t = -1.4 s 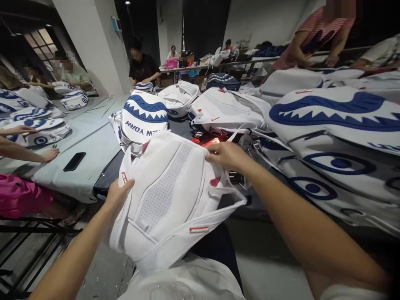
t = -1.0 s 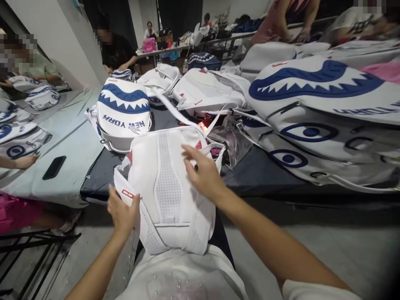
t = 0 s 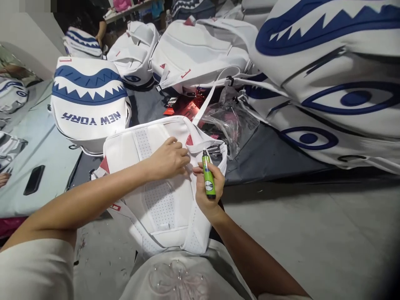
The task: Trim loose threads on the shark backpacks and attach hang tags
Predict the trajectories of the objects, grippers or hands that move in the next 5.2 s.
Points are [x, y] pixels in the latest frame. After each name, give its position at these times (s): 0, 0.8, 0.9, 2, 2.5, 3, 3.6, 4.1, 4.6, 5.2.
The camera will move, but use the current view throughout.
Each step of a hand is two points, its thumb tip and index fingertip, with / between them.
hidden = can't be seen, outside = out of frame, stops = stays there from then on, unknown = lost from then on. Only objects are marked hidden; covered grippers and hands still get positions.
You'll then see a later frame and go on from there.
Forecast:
white shark backpack: [159, 183] [156, 178] [155, 178] [155, 197] [142, 233] [179, 232] [177, 215] [176, 207] [174, 205] [171, 202]
green pen-shaped thread trimming tool: [208, 175] [208, 180] [211, 179] [209, 178] [215, 247] [182, 219] [177, 201] [172, 192] [176, 194] [181, 189]
left hand: [188, 168]/[180, 161] [183, 172]/[178, 173] [183, 171]/[178, 173] [183, 174]/[177, 170] [170, 201]/[155, 206] [156, 188]/[158, 152] [162, 184]/[166, 152] [161, 179]/[162, 151] [155, 180]/[154, 149] [167, 172]/[168, 146]
right hand: [198, 176]/[205, 165] [197, 174]/[196, 175] [196, 173]/[196, 176] [195, 173]/[193, 176] [189, 227]/[173, 226] [174, 218]/[162, 214] [168, 202]/[161, 195] [168, 195]/[164, 192] [173, 194]/[166, 191] [175, 191]/[170, 186]

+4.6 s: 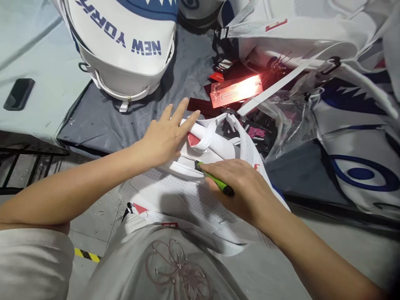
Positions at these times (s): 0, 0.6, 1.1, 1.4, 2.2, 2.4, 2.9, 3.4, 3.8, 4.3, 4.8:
white shark backpack: [200, 187] [196, 183] [194, 183] [193, 183] [195, 189] [201, 193] [203, 190] [205, 192] [210, 194] [212, 191] [215, 184]
green pen-shaped thread trimming tool: [214, 178] [219, 175] [212, 170] [213, 170] [202, 175] [192, 175] [188, 180] [178, 180] [177, 173] [182, 177] [177, 171]
left hand: [182, 152]/[201, 113] [202, 149]/[224, 116] [200, 147]/[219, 118] [196, 146]/[217, 118] [169, 156]/[187, 109] [169, 160]/[187, 108] [161, 152]/[180, 111] [157, 150]/[174, 111] [154, 156]/[167, 112] [153, 156]/[165, 116] [153, 154]/[166, 116]
right hand: [210, 177]/[199, 170] [211, 174]/[202, 166] [206, 171]/[199, 168] [205, 171]/[197, 167] [195, 174]/[185, 168] [182, 173]/[172, 165] [181, 180]/[170, 173] [169, 179]/[160, 172] [172, 173]/[164, 165] [178, 176]/[171, 166] [164, 171]/[157, 163]

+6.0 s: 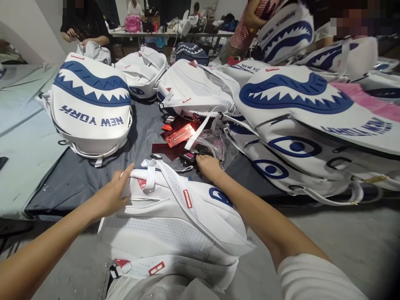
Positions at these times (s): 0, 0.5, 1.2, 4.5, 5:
white shark backpack: [175, 221] [178, 224] [169, 224] [328, 78] [328, 78]
white shark backpack: [197, 88] [197, 88] [197, 88] [202, 86] [192, 65]
green pen-shaped thread trimming tool: hidden [209, 176] [178, 203] hidden hidden
black and pink hang tag: [189, 157] [192, 153] [154, 192] hidden hidden
left hand: [126, 194]/[131, 164] [150, 189]/[156, 185] [128, 218]/[126, 201] [194, 103]/[194, 97] [184, 37]/[170, 27]
right hand: [201, 162]/[198, 161] [199, 165]/[186, 157] [174, 197]/[161, 199] unknown

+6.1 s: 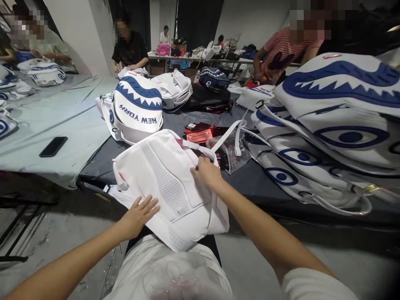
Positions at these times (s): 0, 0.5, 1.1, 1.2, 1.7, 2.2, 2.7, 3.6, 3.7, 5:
white shark backpack: [170, 187] [178, 190] [181, 185] [180, 184] [178, 180] [178, 180] [180, 174] [172, 173] [172, 173] [176, 190]
green pen-shaped thread trimming tool: hidden [215, 183] hidden hidden hidden [226, 184] [228, 174] [219, 175] [221, 174] [216, 169]
left hand: [139, 224]/[160, 210] [188, 171]/[186, 160] [187, 163]/[185, 161] [182, 156]/[182, 152] [175, 156]/[173, 148] [181, 176]/[178, 179] [140, 203]/[136, 206] [197, 175]/[193, 177] [197, 175]/[194, 177] [189, 171]/[184, 166]
right hand: [190, 171]/[193, 166] [206, 182]/[212, 184] [200, 168]/[196, 169] [201, 168]/[198, 170] [184, 144]/[183, 144] [244, 167]/[222, 176] [214, 170]/[217, 171] [208, 170]/[207, 174] stops

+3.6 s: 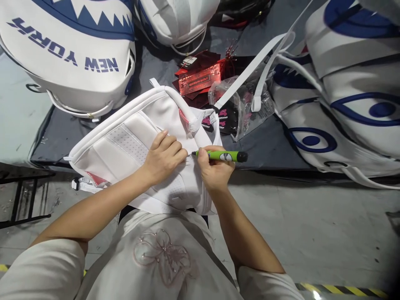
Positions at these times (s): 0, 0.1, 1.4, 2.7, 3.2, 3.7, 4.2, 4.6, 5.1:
white shark backpack: [147, 154] [146, 155] [152, 180] [165, 187] [161, 181] [160, 181] [160, 179] stops
green pen-shaped thread trimming tool: [219, 156] [222, 153] [215, 143] [172, 178] [163, 134] [163, 137] [166, 159] [163, 163] [164, 163]
left hand: [184, 155]/[180, 155] [184, 155]/[181, 156] [173, 149]/[165, 142] [150, 158]/[154, 116] [154, 149]/[155, 115] stops
right hand: [201, 147]/[201, 152] [201, 147]/[201, 151] [200, 144]/[198, 153] [160, 174]/[151, 163] [153, 146]/[156, 122] [155, 148]/[155, 124] [161, 164]/[158, 161] [161, 165]/[156, 161] [159, 165]/[154, 163]

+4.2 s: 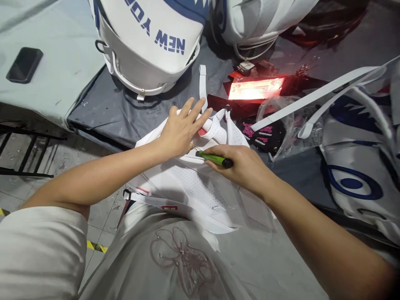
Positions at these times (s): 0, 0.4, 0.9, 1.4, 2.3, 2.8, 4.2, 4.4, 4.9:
white shark backpack: [197, 175] [192, 175] [193, 175] [195, 173] [206, 179] [210, 180] [198, 176] [197, 176] [196, 173]
green pen-shaped thread trimming tool: [214, 158] [209, 161] [210, 161] [207, 161] [187, 159] [190, 158] [181, 158] stops
left hand: [194, 143]/[211, 109] [201, 144]/[212, 109] [197, 144]/[212, 111] [197, 143]/[212, 112] [166, 144]/[184, 103] [164, 140]/[184, 103] [165, 140]/[186, 105] [164, 140]/[186, 104] [166, 137]/[182, 103]
right hand: [208, 162]/[203, 157] [207, 162]/[199, 157] [205, 162]/[197, 158] [203, 162]/[197, 159] [184, 160]/[177, 152] [182, 159]/[177, 151] [178, 157]/[174, 150] [179, 158]/[175, 150] [174, 156]/[172, 154]

